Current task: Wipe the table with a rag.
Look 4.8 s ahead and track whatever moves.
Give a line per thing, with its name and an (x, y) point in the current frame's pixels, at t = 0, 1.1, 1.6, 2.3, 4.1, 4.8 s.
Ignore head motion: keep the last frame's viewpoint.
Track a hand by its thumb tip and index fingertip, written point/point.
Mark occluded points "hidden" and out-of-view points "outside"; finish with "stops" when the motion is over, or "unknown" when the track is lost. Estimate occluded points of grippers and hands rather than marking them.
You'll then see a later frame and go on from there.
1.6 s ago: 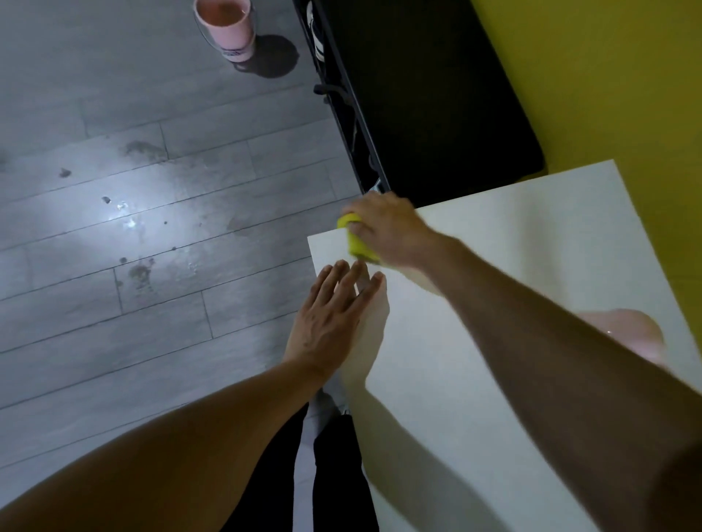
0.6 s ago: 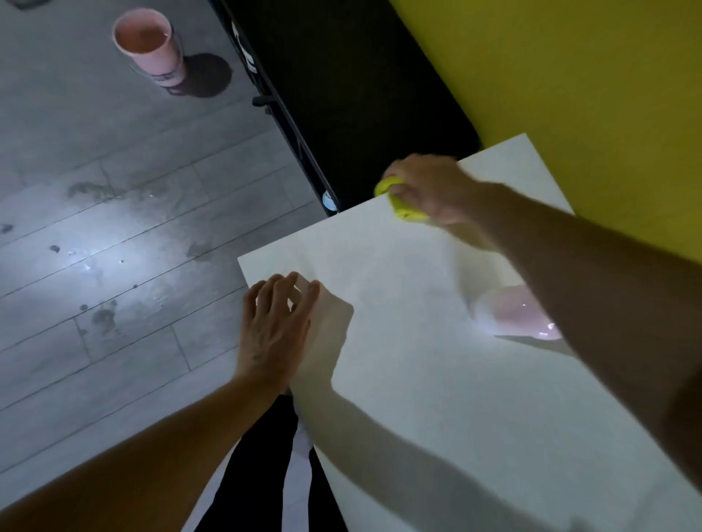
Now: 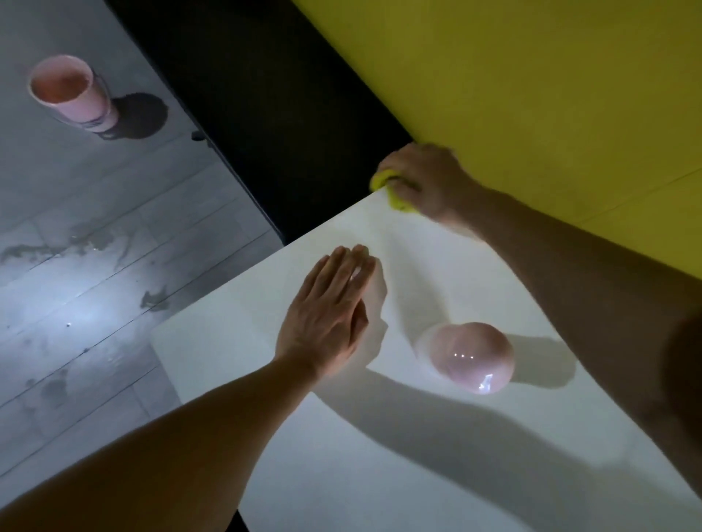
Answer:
yellow rag with black trim: (393, 189) (488, 229) (461, 198) (493, 240) (615, 376) (651, 422)
left hand: (359, 297)/(365, 258) (364, 292)/(365, 256) (359, 295)/(364, 256) (356, 305)/(364, 262) (509, 448)/(516, 387) (513, 448)/(519, 390)
right hand: (389, 183)/(380, 175) (501, 215)/(515, 207) (475, 186)/(482, 175) (510, 233)/(516, 220) (630, 377)/(631, 360) (673, 426)/(681, 415)

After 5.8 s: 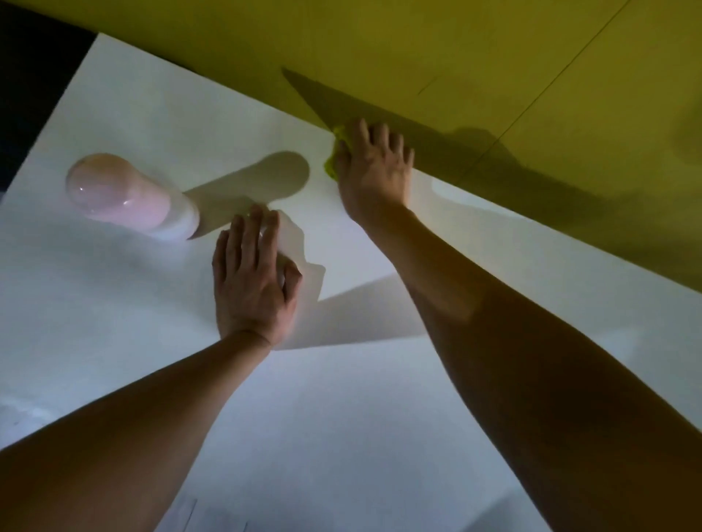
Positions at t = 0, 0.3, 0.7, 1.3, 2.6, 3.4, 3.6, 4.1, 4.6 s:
yellow rag with black trim: (339, 155) (417, 189) (501, 223) (581, 259) (538, 241) (588, 263) (645, 283) (552, 246) outside
left hand: (285, 260)/(265, 212) (286, 260)/(269, 214) (364, 296)/(356, 246) (455, 355)/(459, 297) (460, 350)/(463, 295) (461, 348)/(465, 294) (461, 349)/(463, 294) (467, 352)/(465, 297) (632, 412)/(631, 357)
right hand: (344, 145)/(358, 130) (423, 187)/(438, 168) (509, 219)/(521, 201) (592, 259)/(588, 232) (554, 241)/(553, 222) (608, 261)/(606, 242) (666, 283)/(663, 263) (568, 246)/(572, 229) outside

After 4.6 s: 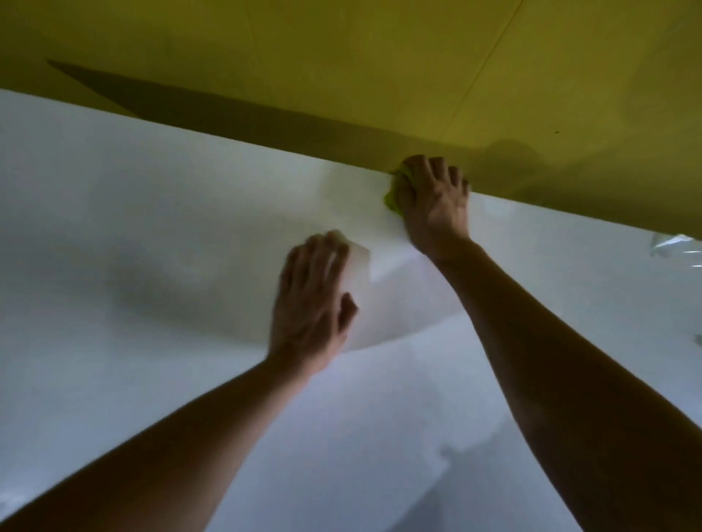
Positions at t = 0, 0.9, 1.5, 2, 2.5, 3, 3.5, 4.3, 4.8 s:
yellow rag with black trim: (399, 190) (355, 181) (472, 204) (530, 210) (412, 192) (532, 211) (515, 208) (618, 231) (601, 227)
left hand: (341, 292)/(336, 243) (361, 295)/(353, 244) (361, 297)/(357, 243) (361, 297)/(358, 243) (361, 297)/(356, 243) (363, 295)/(357, 243) (369, 297)/(363, 245) (584, 347)/(588, 297) (583, 344)/(590, 295)
right hand: (401, 182)/(409, 170) (358, 173)/(363, 156) (476, 196)/(476, 186) (532, 209)/(523, 202) (418, 182)/(424, 173) (535, 205)/(533, 203) (517, 206)/(511, 198) (632, 225)/(620, 215) (613, 217)/(608, 205)

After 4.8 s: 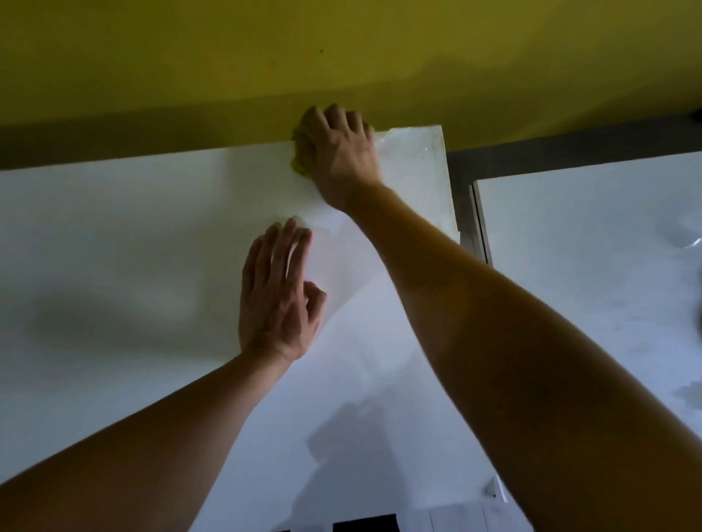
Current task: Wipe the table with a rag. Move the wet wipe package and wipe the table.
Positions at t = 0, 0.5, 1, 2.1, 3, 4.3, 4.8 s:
yellow rag with black trim: (304, 151) (411, 118) (571, 312) (648, 441) (629, 390) (599, 419) outside
left hand: (305, 279)/(297, 228) (305, 280)/(299, 227) (310, 287)/(304, 237) (588, 510)/(566, 460) (555, 423)/(547, 378) (517, 431)/(529, 387) (545, 459)/(536, 421)
right hand: (298, 137)/(307, 125) (429, 115)/(432, 104) (560, 334)/(569, 310) (629, 481)/(640, 431) (617, 430)/(632, 381) (566, 449)/(572, 405) outside

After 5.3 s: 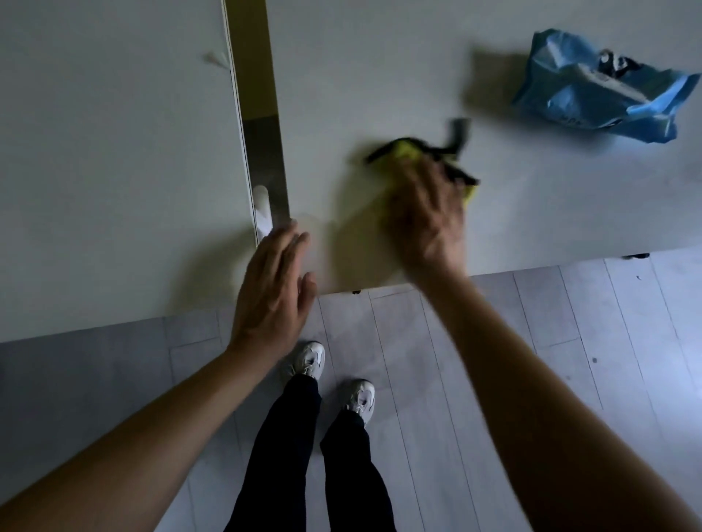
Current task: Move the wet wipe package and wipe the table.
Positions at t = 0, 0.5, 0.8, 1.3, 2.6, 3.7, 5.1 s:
yellow rag with black trim: (419, 176) (324, 139) (457, 107) (324, 79) outside outside (553, 188)
left hand: (304, 267)/(298, 235) (317, 239)/(296, 199) (342, 242)/(339, 200) (337, 239)/(335, 202) (332, 134)/(320, 94) (332, 132)/(322, 92) (546, 137)/(584, 58)
right hand: (397, 203)/(407, 162) (302, 162)/(290, 125) (436, 121)/(449, 82) (311, 106)/(305, 70) (252, 17)/outside (461, 8)/outside (531, 201)/(520, 167)

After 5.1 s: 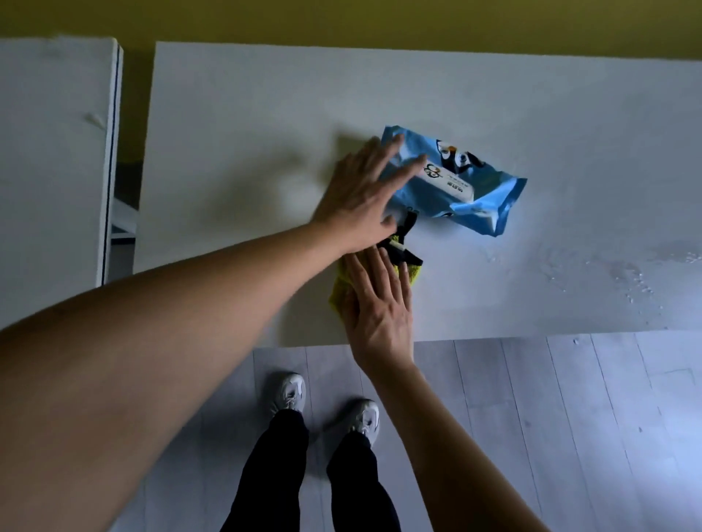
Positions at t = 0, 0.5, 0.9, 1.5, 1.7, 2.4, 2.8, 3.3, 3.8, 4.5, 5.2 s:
yellow rag with black trim: (377, 272) (389, 272) (338, 265) (430, 256) (325, 231) (320, 192) (499, 174) (401, 147) (339, 114) (303, 83) (342, 54)
blue wet wipe package: (448, 183) (278, 158) (199, 169) stops
left hand: (393, 220)/(416, 155) (272, 207)/(255, 164) (251, 235)/(226, 188) (284, 266)/(275, 227) (271, 262)/(256, 228) (277, 263)/(259, 227) (299, 204)/(279, 169) (291, 203)/(275, 170) (297, 204)/(284, 167) (315, 215)/(319, 186) (314, 213)/(319, 179)
right hand: (347, 284)/(356, 248) (368, 297)/(376, 262) (302, 293)/(307, 250) (406, 276)/(418, 237) (295, 260)/(294, 221) (296, 212)/(290, 179) (476, 180)/(493, 152) (377, 169)/(378, 131) (316, 137)/(315, 99) (283, 111)/(276, 75) (322, 72)/(320, 42)

